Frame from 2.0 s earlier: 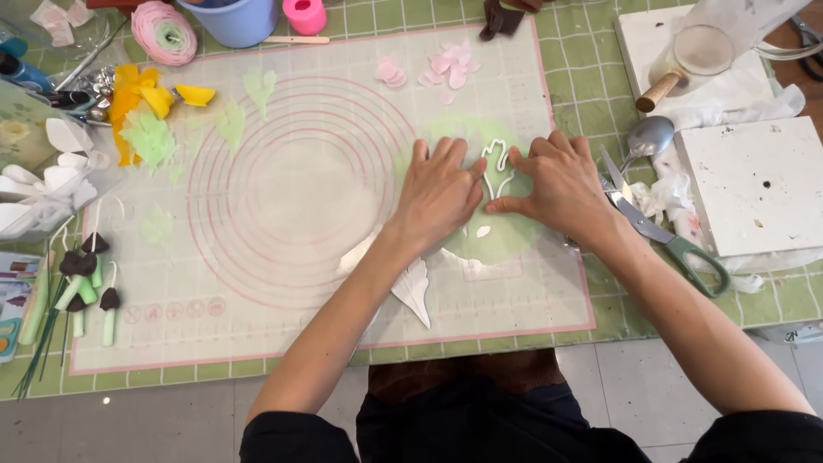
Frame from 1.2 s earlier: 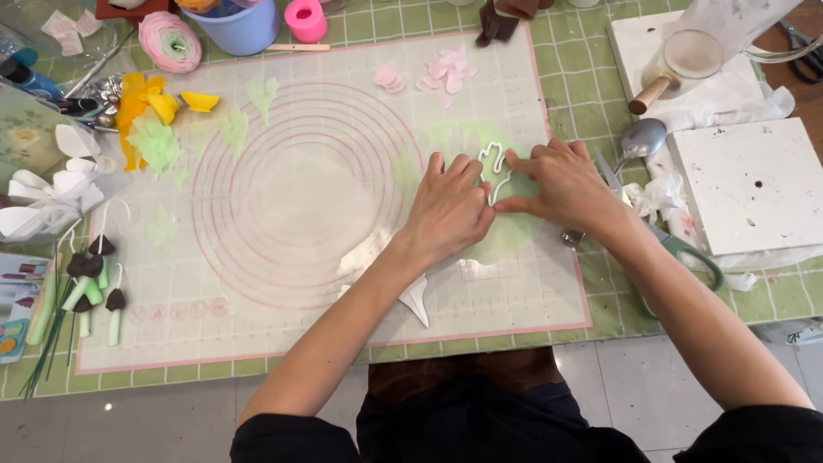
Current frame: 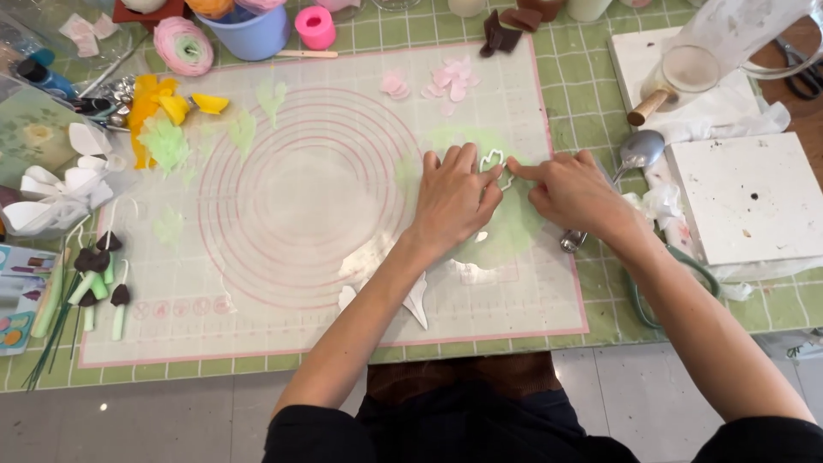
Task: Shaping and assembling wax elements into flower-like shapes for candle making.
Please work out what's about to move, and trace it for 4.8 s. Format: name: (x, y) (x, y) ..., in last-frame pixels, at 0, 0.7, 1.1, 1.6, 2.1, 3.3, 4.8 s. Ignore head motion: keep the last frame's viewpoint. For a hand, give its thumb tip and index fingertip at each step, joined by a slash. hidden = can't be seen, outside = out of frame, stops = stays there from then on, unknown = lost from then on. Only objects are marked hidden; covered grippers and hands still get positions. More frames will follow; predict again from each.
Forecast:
white leaf-shaped outline cutter: (496, 172) (505, 181) (506, 181) (507, 182) (508, 177) (516, 143) (455, 250)
pale green wax leaf: hidden hidden hidden hidden hidden (510, 139) (462, 241)
left hand: (494, 184)/(497, 173) (505, 166)/(498, 168) (515, 180)/(505, 180) (503, 159)/(503, 146) (512, 176)/(507, 150) (498, 134)/(496, 92) (473, 240)/(475, 238)
right hand: (541, 195)/(511, 169) (539, 186)/(511, 165) (539, 188)/(513, 165) (545, 170)/(518, 151) (540, 168)/(512, 149) (508, 207)/(511, 161) (487, 247)/(471, 222)

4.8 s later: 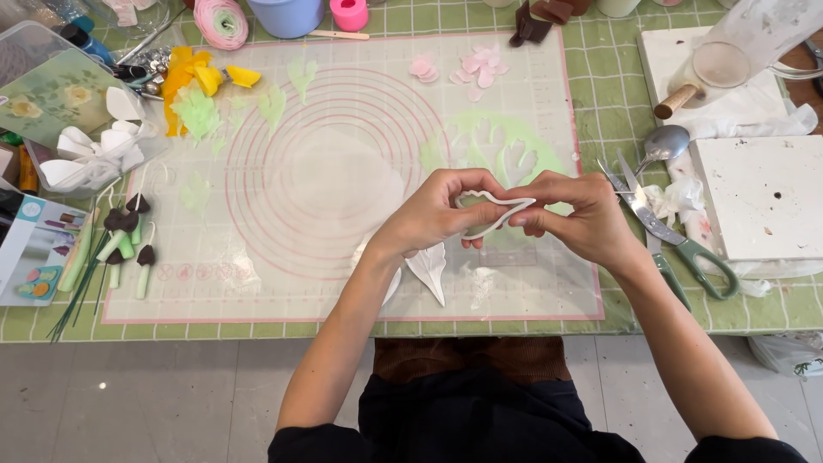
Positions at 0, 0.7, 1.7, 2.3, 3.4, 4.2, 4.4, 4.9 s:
white leaf-shaped outline cutter: (492, 211) (495, 200) (401, 128) stops
pale green wax leaf: (492, 212) (495, 201) (542, 171) (447, 212) (429, 261) (423, 260) (420, 260) (418, 253)
white leaf veiner mold half: (391, 283) (391, 283) (391, 283) (391, 283) (391, 283) (391, 283) (391, 283) (370, 276)
left hand: (505, 209)/(506, 211) (496, 198)/(503, 184) (392, 111)/(386, 103) (417, 204)/(422, 207) (430, 252)/(436, 233) (430, 248)/(420, 226) (387, 247)/(390, 237) (391, 289)/(370, 271)
right hand: (516, 219)/(503, 194) (517, 199)/(507, 187) (588, 155)/(566, 150) (500, 205)/(482, 195) (437, 293)/(445, 239) (442, 296)/(450, 238) (447, 290)/(437, 255) (453, 286)/(443, 272)

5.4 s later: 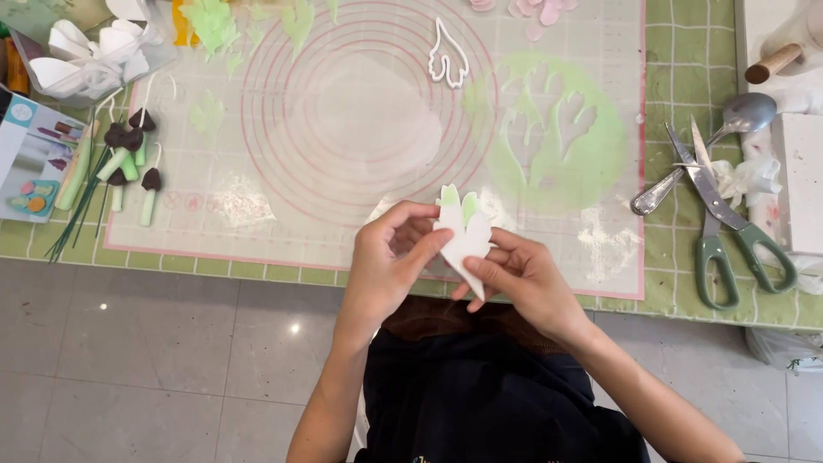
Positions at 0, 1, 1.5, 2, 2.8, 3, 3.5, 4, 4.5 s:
white leaf veiner mold half: (459, 206) hidden hidden hidden (486, 192) (486, 193) (479, 201) (457, 194) (480, 188)
white leaf veiner mold half: (464, 243) (457, 204) (457, 204) (459, 205) (488, 196) (487, 198) (481, 204) (458, 196) (480, 193)
left hand: (447, 234)/(432, 207) (449, 196)/(442, 182) (456, 203)/(441, 176) (455, 206)/(442, 179) (486, 182)/(482, 192) (482, 177)/(475, 194) (504, 213)/(500, 190) (478, 193)/(469, 189) (485, 208)/(474, 174)
right hand: (474, 259)/(458, 247) (475, 210)/(485, 224) (471, 213)/(487, 198) (472, 220)/(478, 188) (497, 205)/(493, 186) (497, 203)/(493, 184) (503, 214)/(498, 189) (475, 221)/(470, 197) (492, 215)/(485, 200)

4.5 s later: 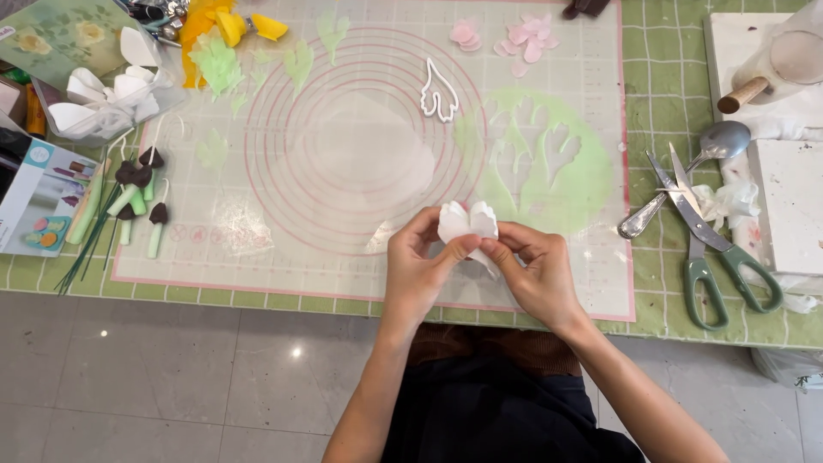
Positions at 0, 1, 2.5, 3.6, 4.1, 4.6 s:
white leaf veiner mold half: (468, 224) (493, 204) (515, 191) (476, 207) (487, 206) (492, 200)
white leaf veiner mold half: (468, 229) (493, 209) (512, 203) (476, 212) (485, 210) (491, 205)
left hand: (475, 241)/(464, 208) (485, 208)/(481, 179) (503, 221)/(498, 224) (477, 201)/(481, 205) (483, 203)/(486, 195) (486, 218)/(490, 202)
right hand: (483, 245)/(476, 231) (499, 225)/(491, 212) (519, 207)/(498, 206) (485, 226)/(472, 207) (498, 207)/(480, 199) (511, 195)/(486, 196)

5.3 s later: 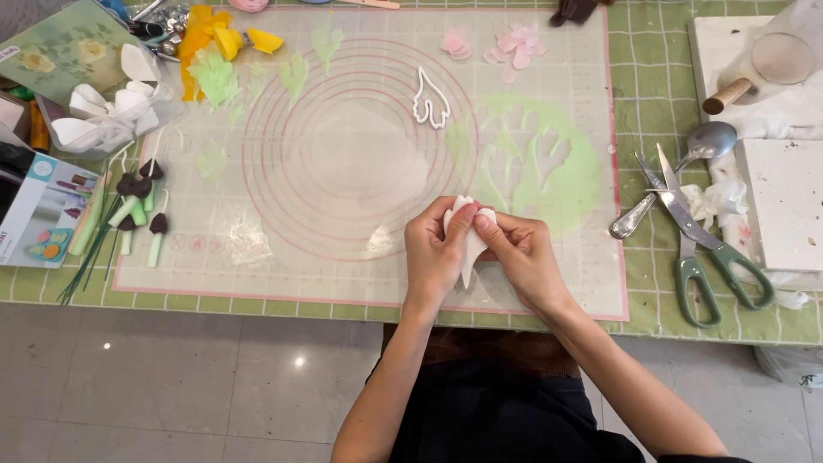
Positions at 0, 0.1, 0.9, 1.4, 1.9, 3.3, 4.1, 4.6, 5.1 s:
pale green wax leaf: hidden hidden hidden hidden (477, 212) (473, 210) (463, 206) (436, 196) (427, 178)
white leaf veiner mold half: (468, 233) (468, 233) (476, 210) (482, 216) (483, 220) (484, 218) (480, 212) (487, 223) (482, 252)
white leaf veiner mold half: (467, 237) (466, 236) (474, 213) (468, 223) (464, 210) (489, 221) (484, 220) (431, 245) (431, 245)
left hand: (473, 205)/(479, 206) (469, 206)/(477, 207) (498, 240)/(478, 196) (486, 234)/(471, 199) (458, 217)/(457, 201) (474, 228)/(466, 228) (482, 230)/(455, 219) (433, 213)/(409, 194) (408, 187)/(390, 171)
right hand: (482, 220)/(461, 215) (481, 220)/(460, 216) (501, 204)/(477, 213) (496, 223)/(481, 203) (501, 215)/(479, 201) (506, 218)/(492, 207) (505, 220)/(493, 200) (501, 220)/(486, 209) (494, 246)/(504, 213)

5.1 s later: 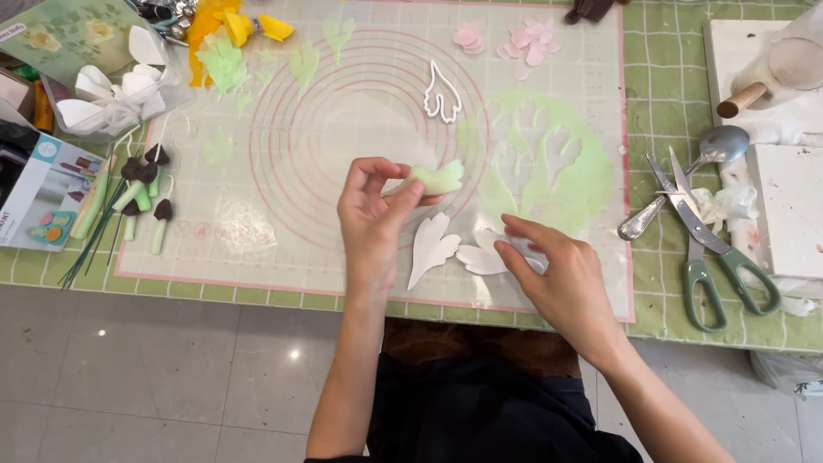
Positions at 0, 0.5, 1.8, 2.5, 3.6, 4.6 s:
pale green wax leaf: (437, 177) (493, 194) (512, 201) (453, 205) (362, 204) (244, 121)
white leaf veiner mold half: (490, 255) (491, 258) (491, 258) hidden hidden (470, 263)
left hand: (418, 186)/(400, 169) (519, 267)/(510, 251) (439, 215)/(458, 177) (450, 189)/(453, 191) (379, 191)/(363, 161) (259, 136)/(255, 88)
right hand: (501, 249)/(512, 216) (531, 188)/(489, 179) (534, 192)/(505, 168) (482, 222)/(473, 189) (427, 247)/(419, 197) (460, 269)/(474, 217)

